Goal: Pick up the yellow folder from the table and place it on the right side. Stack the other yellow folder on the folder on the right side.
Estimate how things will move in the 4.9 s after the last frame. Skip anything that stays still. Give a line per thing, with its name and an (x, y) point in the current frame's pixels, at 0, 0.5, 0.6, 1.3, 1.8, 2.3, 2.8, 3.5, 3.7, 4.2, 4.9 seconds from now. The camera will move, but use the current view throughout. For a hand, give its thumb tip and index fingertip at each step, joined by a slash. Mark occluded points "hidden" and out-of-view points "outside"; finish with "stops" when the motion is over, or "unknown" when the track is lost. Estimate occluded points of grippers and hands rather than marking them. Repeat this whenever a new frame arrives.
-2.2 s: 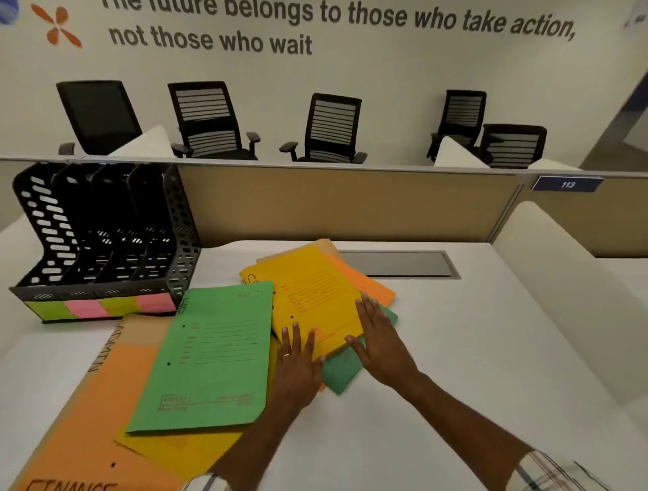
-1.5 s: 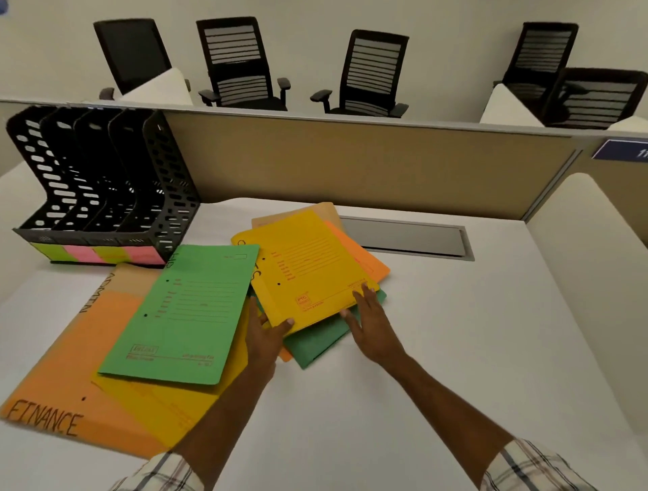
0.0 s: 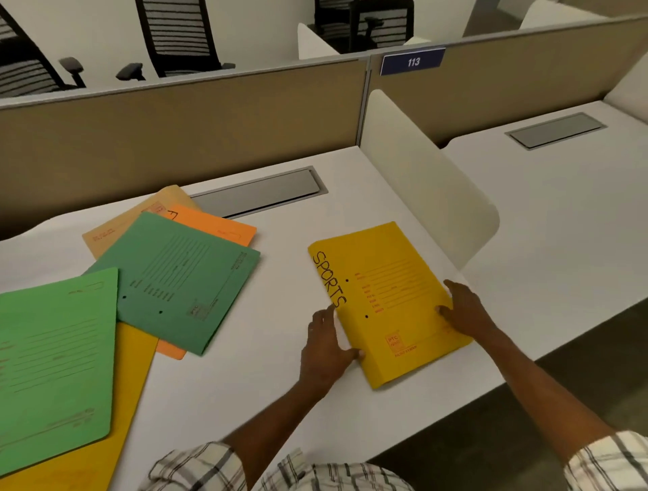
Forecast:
yellow SPORTS folder: (391, 299) (400, 296) (405, 296) (392, 290) stops
yellow SPORTS folder: (116, 405) (116, 405) (116, 405) (116, 405) (116, 405) (116, 405) (126, 422) (98, 426) (90, 438) outside (163, 462)
left hand: (367, 349)/(332, 307) (388, 356)/(374, 310) (389, 351)/(375, 308) (272, 356)/(254, 324) (118, 433)/(84, 408) outside outside outside outside outside outside
right hand: (437, 309)/(447, 284) (401, 328)/(416, 297) (404, 327)/(418, 297) (296, 340)/(302, 307) (152, 418)/(160, 370) outside/(92, 442) (87, 451)/(131, 405) (74, 457)/(96, 421) (79, 458)/(93, 443) outside outside/(132, 484)

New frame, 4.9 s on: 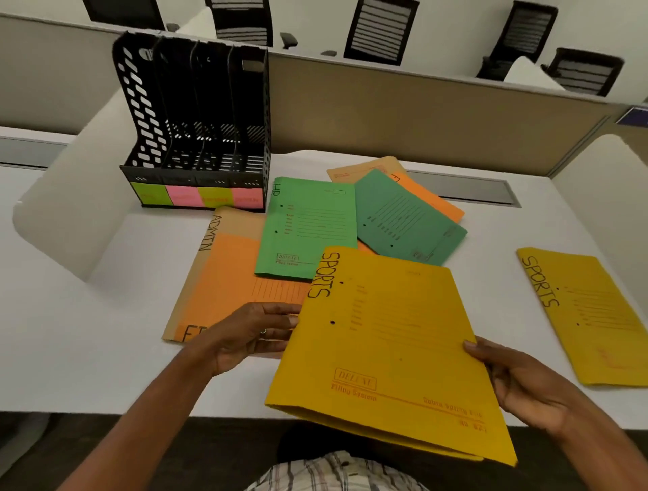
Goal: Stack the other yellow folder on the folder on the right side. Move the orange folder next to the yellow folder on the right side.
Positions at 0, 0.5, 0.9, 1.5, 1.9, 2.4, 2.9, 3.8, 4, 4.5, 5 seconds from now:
yellow SPORTS folder: (387, 349) (473, 313) (563, 326) (601, 318) (614, 319) (623, 318) (612, 316) stops
orange FINANCE folder: (238, 283) (238, 283) (238, 283) (238, 283) (238, 283) (238, 283) (238, 283) (238, 283) (238, 283) (238, 283) (278, 312)
left hand: (299, 321)/(308, 311) (408, 299)/(404, 288) (502, 323)/(485, 306) (579, 333)/(553, 311) (591, 330)/(554, 290) (601, 336)/(571, 297) (562, 318)/(546, 293) (369, 289)/(353, 264) (333, 300)/(316, 273) (294, 336)/(268, 313) (321, 358)/(291, 341)
right hand: (472, 352)/(448, 338) (532, 334)/(521, 317) (623, 341)/(612, 326) (633, 324)/(644, 303) (597, 324)/(599, 305) (597, 322)/(597, 299) (576, 307)/(579, 285) (398, 296)/(406, 269) (360, 308)/(367, 277) (323, 367)/(316, 321) (350, 361)/(331, 341)

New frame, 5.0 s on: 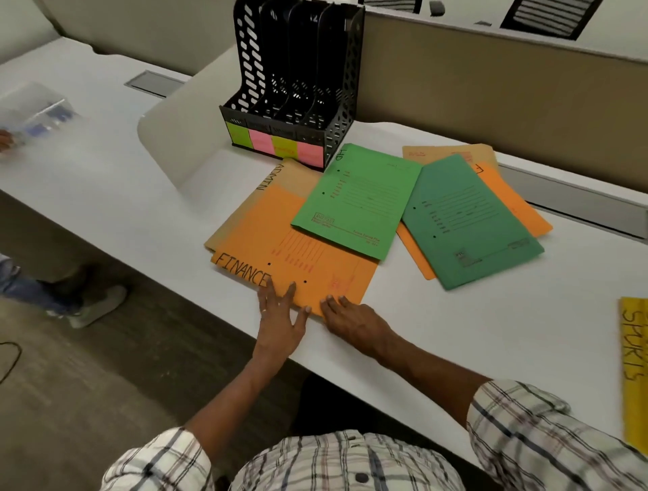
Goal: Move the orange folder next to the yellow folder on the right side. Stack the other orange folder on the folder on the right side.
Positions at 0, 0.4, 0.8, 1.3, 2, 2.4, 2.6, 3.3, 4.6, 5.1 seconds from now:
orange FINANCE folder: (294, 258) (291, 261) (292, 284) (336, 301) (480, 372) (529, 374) (532, 372) (547, 355) (536, 349) (536, 349)
orange FINANCE folder: (514, 202) (514, 202) (514, 202) (514, 202) (514, 202) (514, 202) (514, 202) (514, 202) (504, 197) (497, 181)
left hand: (308, 308)/(291, 284) (304, 304)/(260, 282) (289, 315)/(235, 288) (293, 324)/(262, 277) (426, 355)/(425, 319) (483, 365)/(481, 332) (491, 372)/(499, 340) (506, 355)/(517, 326) (420, 268)/(435, 251) (412, 250)/(441, 229)
right hand: (336, 323)/(326, 299) (327, 338)/(324, 327) (355, 301)/(359, 288) (399, 312)/(396, 301) (546, 439)/(568, 424) (601, 438)/(619, 415) (552, 405)/(574, 383) (549, 376)/(579, 357) (523, 220)/(539, 221) (504, 209)/(506, 203)

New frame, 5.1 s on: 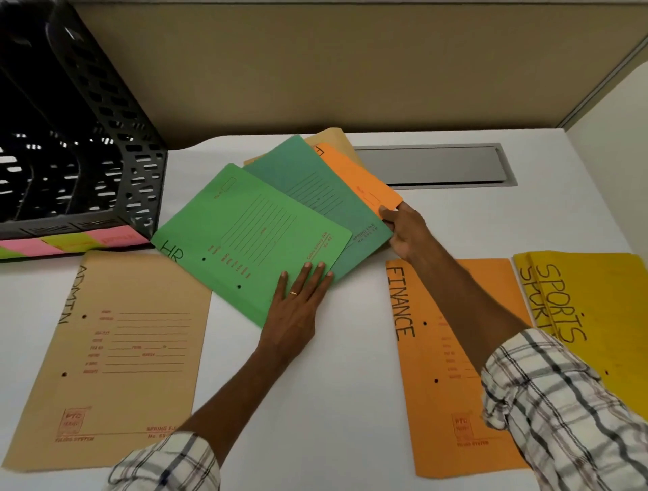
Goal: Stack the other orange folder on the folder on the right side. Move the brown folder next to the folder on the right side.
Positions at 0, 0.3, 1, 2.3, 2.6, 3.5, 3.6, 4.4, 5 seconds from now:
orange FINANCE folder: (359, 182) (394, 178) (420, 191) (469, 356) (478, 360) (483, 351) stops
brown ADMIN folder: (122, 354) (122, 354) (122, 354) (122, 354) (122, 354) (122, 354) (122, 354) (122, 354) (132, 363)
light green HR folder: (251, 241) (251, 241) (251, 241) (251, 241) (251, 241) (251, 241) (251, 241) (251, 241) (268, 238)
left hand: (304, 306)/(325, 269) (304, 311)/(323, 277) (303, 305)/(328, 268) (433, 432)/(406, 367) (442, 436)/(410, 369) (408, 406)/(392, 357) (386, 395)/(371, 349) (213, 372)/(203, 331) (169, 402)/(162, 360)
right hand: (379, 213)/(378, 202) (444, 189)/(447, 177) (441, 218)/(452, 198) (506, 367)/(527, 335) (476, 387)/(493, 349) (447, 391)/(471, 348) (424, 388)/(446, 343) (247, 355)/(260, 312) (267, 325)/(248, 295)

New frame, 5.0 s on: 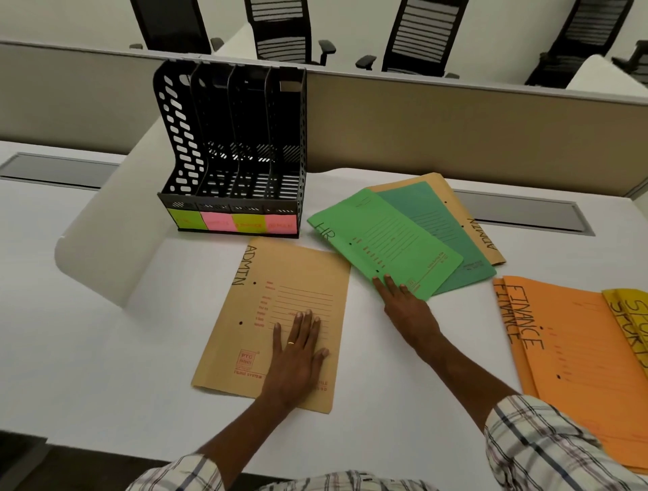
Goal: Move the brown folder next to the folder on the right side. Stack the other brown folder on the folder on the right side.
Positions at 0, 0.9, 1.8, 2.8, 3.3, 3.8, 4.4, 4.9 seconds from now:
brown ADMIN folder: (280, 319) (333, 336) (444, 407) (440, 364) (431, 376) stops
brown ADMIN folder: (461, 215) (461, 215) (461, 215) (461, 215) (461, 215) (473, 239) (471, 230) (503, 213)
light green HR folder: (387, 243) (393, 221) stops
left hand: (322, 348)/(313, 316) (294, 340)/(272, 322) (403, 414)/(392, 375) (420, 331)/(415, 302) (419, 340)/(410, 308) (440, 290)/(432, 263) (439, 276)/(422, 253) (428, 269)/(411, 249)
right hand: (395, 305)/(381, 279) (332, 372)/(347, 333) outside/(461, 437) (436, 420)/(459, 379) (470, 328)/(487, 306) (481, 258)/(499, 237) (484, 237)/(483, 230) (545, 231)/(538, 223)

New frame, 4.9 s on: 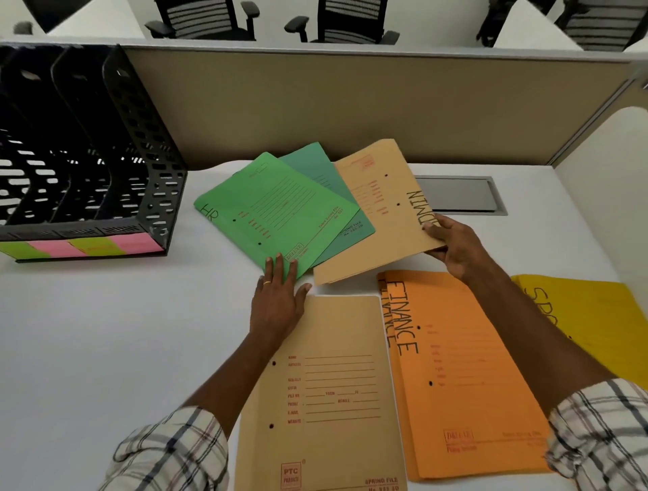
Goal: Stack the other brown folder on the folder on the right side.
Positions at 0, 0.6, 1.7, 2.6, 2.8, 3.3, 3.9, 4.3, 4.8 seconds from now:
brown ADMIN folder: (383, 211) (441, 250) (447, 397) (316, 463) (284, 419) (283, 399) (321, 422) (316, 423) (317, 417)
left hand: (305, 283)/(290, 260) (355, 280)/(343, 270) (362, 405)/(366, 371) (204, 445)/(223, 405) (196, 454)/(199, 414) (251, 471)/(239, 428) (238, 484)/(237, 451) (256, 471)/(237, 417) (249, 408)/(232, 370)
right hand: (429, 227)/(426, 217) (522, 264)/(515, 252) (458, 487)/(495, 428) (443, 464)/(439, 427) (411, 416)/(417, 387) (335, 425)/(350, 397) (380, 437)/(388, 393) (317, 458)/(334, 406) (303, 382)/(320, 344)

